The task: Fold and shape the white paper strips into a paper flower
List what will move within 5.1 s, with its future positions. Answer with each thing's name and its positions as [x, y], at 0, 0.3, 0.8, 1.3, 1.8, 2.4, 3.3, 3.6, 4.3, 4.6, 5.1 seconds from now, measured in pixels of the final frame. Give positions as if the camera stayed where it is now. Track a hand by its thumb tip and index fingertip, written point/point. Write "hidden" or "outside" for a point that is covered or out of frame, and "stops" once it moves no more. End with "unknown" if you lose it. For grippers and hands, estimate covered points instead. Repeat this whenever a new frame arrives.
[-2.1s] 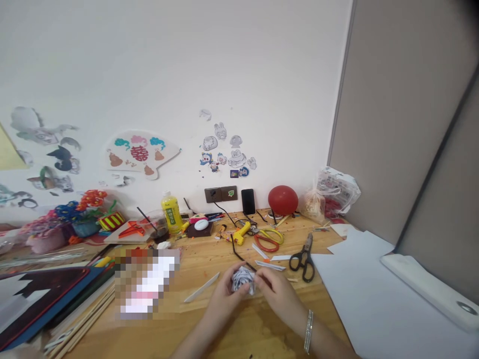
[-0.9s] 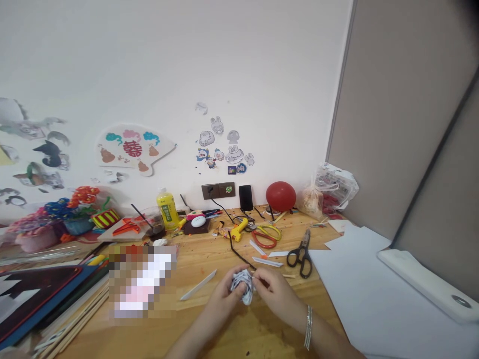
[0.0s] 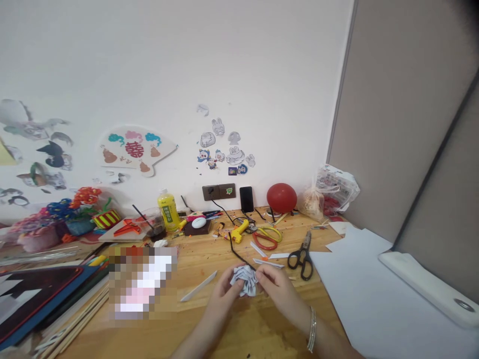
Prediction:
left hand: [245, 279]/[246, 267] [247, 280]/[247, 269] [248, 284]/[250, 272] [244, 275]/[246, 268] [249, 280]/[249, 275] [251, 290]/[251, 278] [249, 287]/[249, 276] [246, 282]/[245, 280] [251, 283]/[249, 280] [251, 283]/[251, 284] [247, 278]/[248, 282]
right hand: [255, 271]/[259, 287] [258, 281]/[261, 292] [256, 278]/[261, 294] [251, 277]/[254, 293] [254, 272]/[258, 286] [260, 284]/[261, 294] [251, 282]/[260, 292] [250, 280]/[257, 286] [258, 283]/[257, 293] [257, 286]/[259, 299] [250, 290]/[259, 301]

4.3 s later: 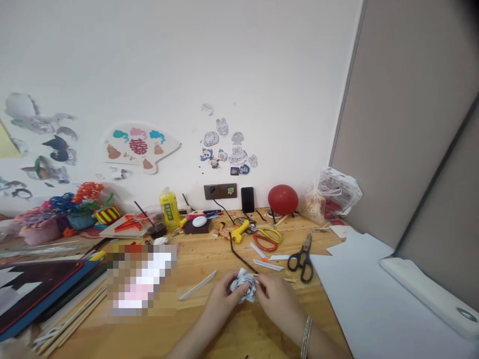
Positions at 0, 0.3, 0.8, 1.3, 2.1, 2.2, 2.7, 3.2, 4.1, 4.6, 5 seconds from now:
white paper flower: [244, 285] [244, 288] [241, 286] [243, 289] [245, 293] [244, 294] [246, 295] [245, 295] [246, 295] [243, 289] [244, 289]
left hand: [251, 283]/[248, 281] [251, 284]/[250, 284] [247, 279]/[248, 283] [249, 286]/[245, 280] [253, 292]/[245, 286] [253, 292]/[245, 287] [253, 296]/[246, 290] [252, 295]/[245, 288] [253, 291]/[243, 289] [249, 281]/[240, 284] [251, 283]/[243, 283]
right hand: [257, 285]/[256, 295] [257, 287]/[258, 300] [250, 291]/[258, 302] [252, 281]/[256, 294] [258, 292]/[258, 302] [257, 291]/[259, 302] [256, 285]/[260, 299] [257, 285]/[257, 293] [256, 285]/[256, 292] stops

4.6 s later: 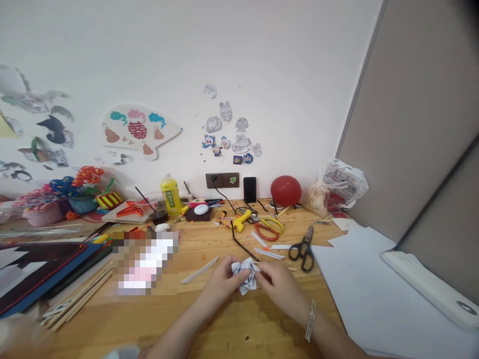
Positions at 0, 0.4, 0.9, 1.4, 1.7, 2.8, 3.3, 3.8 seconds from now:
left hand: [251, 268]/[241, 271] [253, 270]/[244, 270] [252, 275]/[246, 270] [252, 277]/[247, 272] [252, 279]/[248, 273] [255, 280]/[249, 275] [253, 272]/[246, 270] [250, 267]/[245, 267]

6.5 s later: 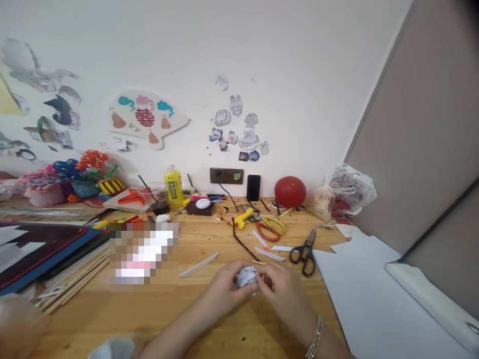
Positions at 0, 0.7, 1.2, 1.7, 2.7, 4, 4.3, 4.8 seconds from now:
left hand: [256, 287]/[255, 276] [256, 289]/[258, 277] [255, 275]/[254, 262] [256, 275]/[254, 259] [257, 281]/[254, 261] [256, 283]/[255, 260] [257, 287]/[256, 263] [256, 287]/[258, 264]
right hand: [260, 276]/[259, 283] [261, 278]/[257, 282] [262, 266]/[262, 278] [261, 269]/[260, 272] [262, 273]/[260, 277] [264, 269]/[258, 273] stops

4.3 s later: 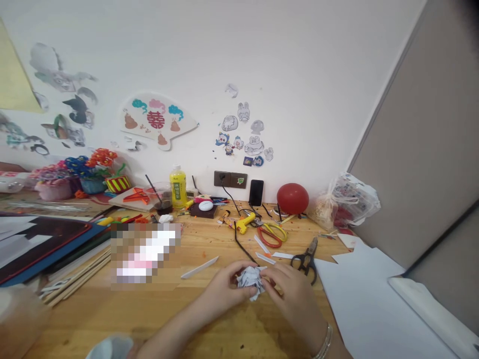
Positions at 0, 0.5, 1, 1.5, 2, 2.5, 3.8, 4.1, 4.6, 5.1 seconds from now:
right hand: [264, 278]/[260, 281] [266, 278]/[260, 278] [266, 275]/[258, 278] [265, 272]/[260, 278] [272, 266]/[266, 265] [267, 276]/[266, 279] [262, 275]/[258, 277] [265, 273]/[259, 274] stops

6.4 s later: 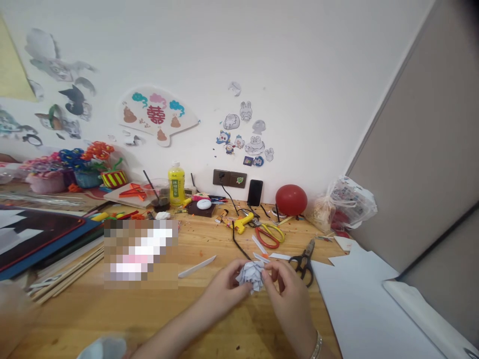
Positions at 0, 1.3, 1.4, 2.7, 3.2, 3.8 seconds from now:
left hand: [253, 287]/[256, 270] [253, 285]/[252, 267] [252, 284]/[252, 267] [255, 280]/[250, 265] [258, 284]/[251, 268] [256, 285]/[247, 266]

